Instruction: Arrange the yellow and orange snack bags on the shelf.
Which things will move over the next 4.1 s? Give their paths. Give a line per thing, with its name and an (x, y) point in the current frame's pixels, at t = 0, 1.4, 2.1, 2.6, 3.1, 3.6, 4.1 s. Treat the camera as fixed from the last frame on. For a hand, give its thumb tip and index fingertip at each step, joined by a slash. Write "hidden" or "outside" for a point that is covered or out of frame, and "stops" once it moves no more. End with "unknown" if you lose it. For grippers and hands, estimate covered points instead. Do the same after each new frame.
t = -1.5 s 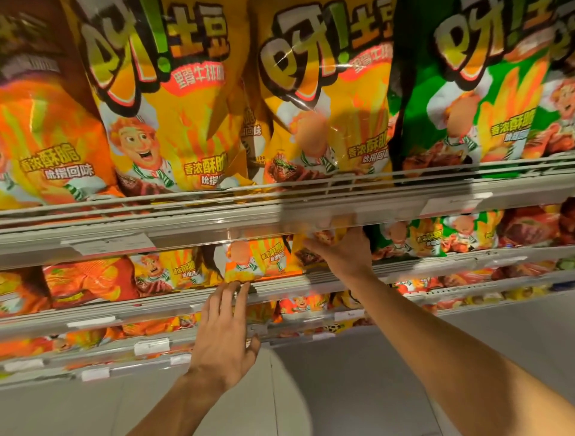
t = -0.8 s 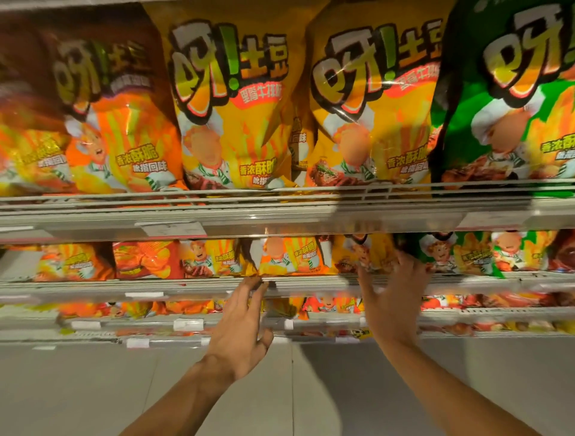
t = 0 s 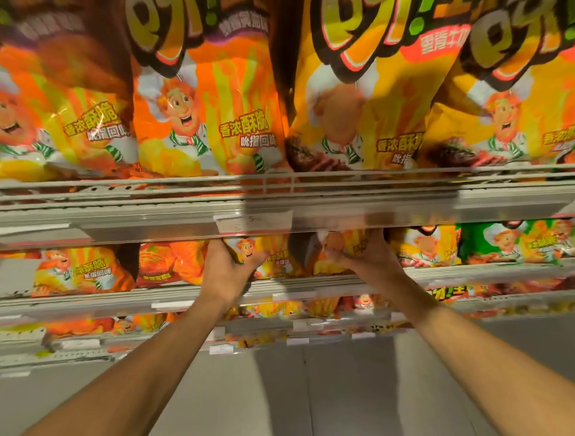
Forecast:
orange potato stick bag: (346, 252) (371, 301) (459, 348) (441, 351) (353, 348) (240, 282) (246, 252)
yellow potato stick bag: (265, 256) (272, 274) (362, 242) (350, 249) stops
left hand: (265, 252)/(239, 249) (282, 273)/(267, 263) (359, 230)/(343, 245) (358, 256)/(350, 247) (251, 295)/(256, 273) (168, 330)/(151, 279) (179, 333)/(149, 279)
right hand: (323, 253)/(355, 224) (363, 332)/(385, 283) (449, 384)/(484, 339) (435, 392)/(463, 340) (342, 401)/(376, 331) (213, 305)/(266, 262) (232, 245)/(269, 224)

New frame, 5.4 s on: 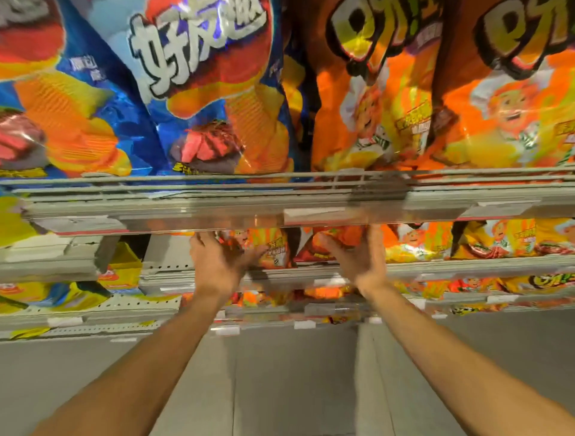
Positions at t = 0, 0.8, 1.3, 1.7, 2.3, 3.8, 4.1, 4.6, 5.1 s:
red and cream chip bag: (328, 245) (315, 245) (377, 300) (412, 329) (349, 316) (246, 229) stops
orange potato stick bag: (256, 247) (250, 247) (302, 244) (343, 239) (338, 228) stops
red and cream chip bag: hidden hidden hidden hidden hidden hidden (323, 299) (325, 283) (323, 275)
left hand: (265, 250)/(225, 237) (250, 232)/(236, 239) (301, 234)/(292, 222) (347, 236)/(334, 228) (293, 257)/(289, 250) (235, 308)/(209, 283) (276, 310)/(254, 294) (285, 301)/(245, 280) (286, 303)/(258, 283)
right hand: (318, 241)/(339, 220) (316, 229)/(327, 219) (364, 324)/(389, 294) (394, 350)/(430, 313) (331, 348)/(368, 300) (272, 280)/(280, 261) (326, 311)/(327, 307) (319, 296)/(349, 274) (306, 295)/(342, 263)

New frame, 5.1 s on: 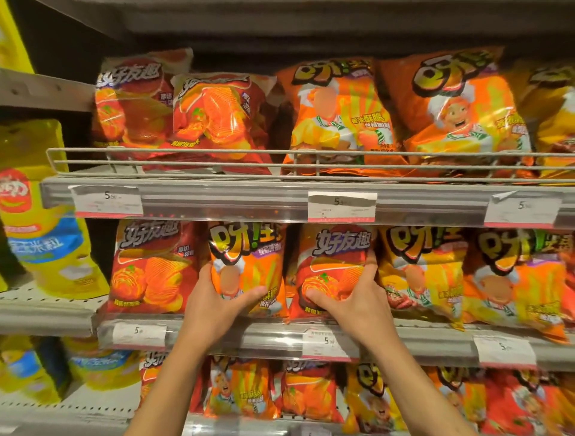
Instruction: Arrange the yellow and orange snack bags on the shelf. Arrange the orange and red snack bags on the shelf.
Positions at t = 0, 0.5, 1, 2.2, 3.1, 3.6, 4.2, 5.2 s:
orange potato stick bag: (247, 268) (251, 267) (212, 276) (313, 270) (333, 273) stops
red and cream chip bag: (332, 270) (331, 271) (313, 295) (394, 310) (236, 269) (245, 272) stops
left hand: (266, 289)/(229, 268) (267, 275)/(211, 246) (223, 289)/(191, 275) (339, 289)/(325, 287) (188, 366)/(175, 358) (193, 391)/(175, 352) (331, 385)/(326, 369) (440, 276)/(396, 281)
right hand: (304, 292)/(361, 256) (306, 285)/(361, 271) (296, 316)/(336, 286) (368, 340)/(416, 299) (211, 277)/(271, 257) (222, 286)/(278, 265) (328, 319)/(330, 298) (484, 282)/(557, 257)

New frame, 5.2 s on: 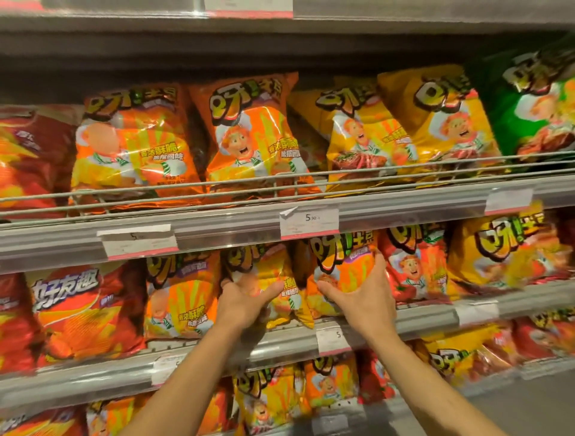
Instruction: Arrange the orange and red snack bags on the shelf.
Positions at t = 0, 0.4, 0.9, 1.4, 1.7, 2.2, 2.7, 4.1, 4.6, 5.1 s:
yellow potato stick bag: (265, 283) (265, 282) (274, 284) (335, 271) (333, 269) (331, 274) stops
orange potato stick bag: (341, 272) (350, 272) (365, 280) (422, 300) (427, 303) (355, 326) (256, 299) (257, 284) (268, 285) (268, 285)
left hand: (281, 282)/(253, 291) (281, 285)/(263, 288) (289, 291)/(260, 275) (355, 281)/(315, 275) (361, 282)/(318, 276) (313, 315)/(285, 278) (211, 384)/(197, 361) (235, 390)/(203, 354) (379, 329)/(370, 306) (435, 270)/(384, 248)
right hand: (316, 281)/(377, 248) (326, 275)/(384, 246) (348, 287)/(396, 247) (412, 321)/(436, 285) (417, 329)/(441, 287) (349, 357)/(373, 295) (236, 306)/(281, 274) (242, 309)/(290, 274) (392, 307)/(384, 298) (495, 265)/(535, 237)

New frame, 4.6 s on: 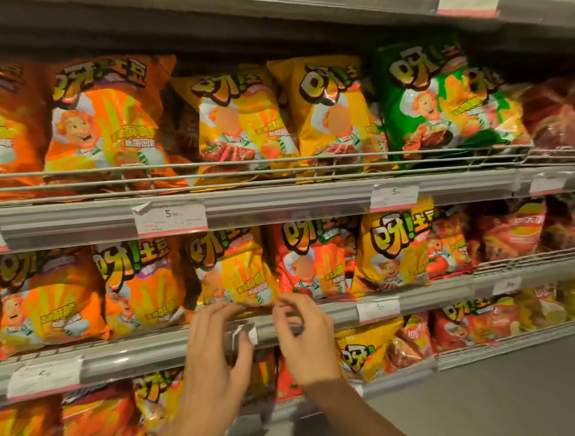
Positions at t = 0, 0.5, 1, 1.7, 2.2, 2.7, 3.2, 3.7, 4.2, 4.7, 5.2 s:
red tomato potato stick bag: (312, 258) (318, 256) (315, 258) (326, 253) (349, 251) (372, 251) (413, 273) (390, 243) stops
yellow potato stick bag: (394, 247) (396, 244) (390, 245) (427, 247) (448, 278) (463, 281) (497, 311) (487, 329) (463, 319) (372, 305) (305, 263)
left hand: (249, 330)/(244, 307) (329, 268)/(284, 245) (335, 267)/(296, 261) (342, 252)/(297, 241) (363, 263)/(333, 249) (379, 242)/(341, 238) (416, 274)/(387, 260) (400, 237)/(357, 233) (409, 258)/(360, 251) (293, 350)/(276, 322) (246, 383)/(221, 340)
right hand: (275, 306)/(271, 297) (385, 261)/(432, 234) (380, 266)/(404, 233) (415, 250)/(435, 245) (445, 288)/(450, 283) (460, 295)/(461, 288) (491, 320)/(498, 309) (494, 337)/(494, 328) (470, 340)/(481, 320) (377, 338)/(390, 306) (291, 257)/(327, 243)

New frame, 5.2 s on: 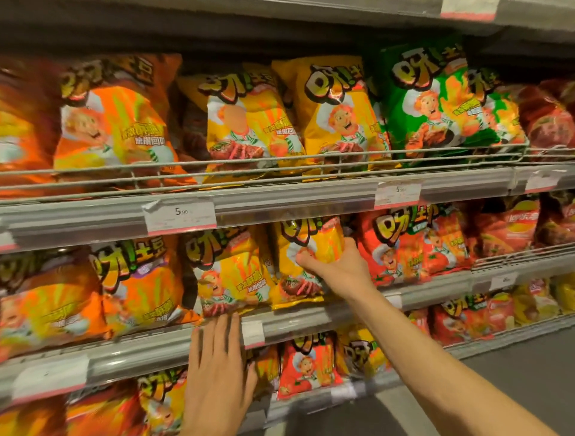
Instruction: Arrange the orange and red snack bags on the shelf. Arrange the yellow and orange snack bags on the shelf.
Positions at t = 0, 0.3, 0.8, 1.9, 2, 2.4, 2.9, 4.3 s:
yellow potato stick bag: (307, 261) (310, 259) (308, 255) (291, 257) (291, 257) (291, 257) (291, 257) hidden
pink-red Lay's chip bag: (418, 321) (418, 321) (418, 321) (418, 321) (418, 321) (418, 321) (427, 326) (460, 335)
red tomato potato stick bag: (458, 319) (458, 319) (458, 319) (458, 319) (458, 319) (458, 319) (458, 319) (504, 322)
left hand: (252, 379)/(226, 338) (246, 363)/(222, 331) (247, 356)/(223, 327) (333, 356)/(329, 344) (359, 363)/(362, 356) (422, 371)/(408, 354) (440, 352)/(400, 332) (455, 340)/(422, 329)
right hand: (296, 255)/(329, 241) (299, 252)/(332, 238) (293, 260)/(323, 246) (361, 313)/(364, 295) (389, 325)/(389, 318) (466, 361)/(469, 364) (467, 343)/(487, 333) (498, 334)/(507, 324)

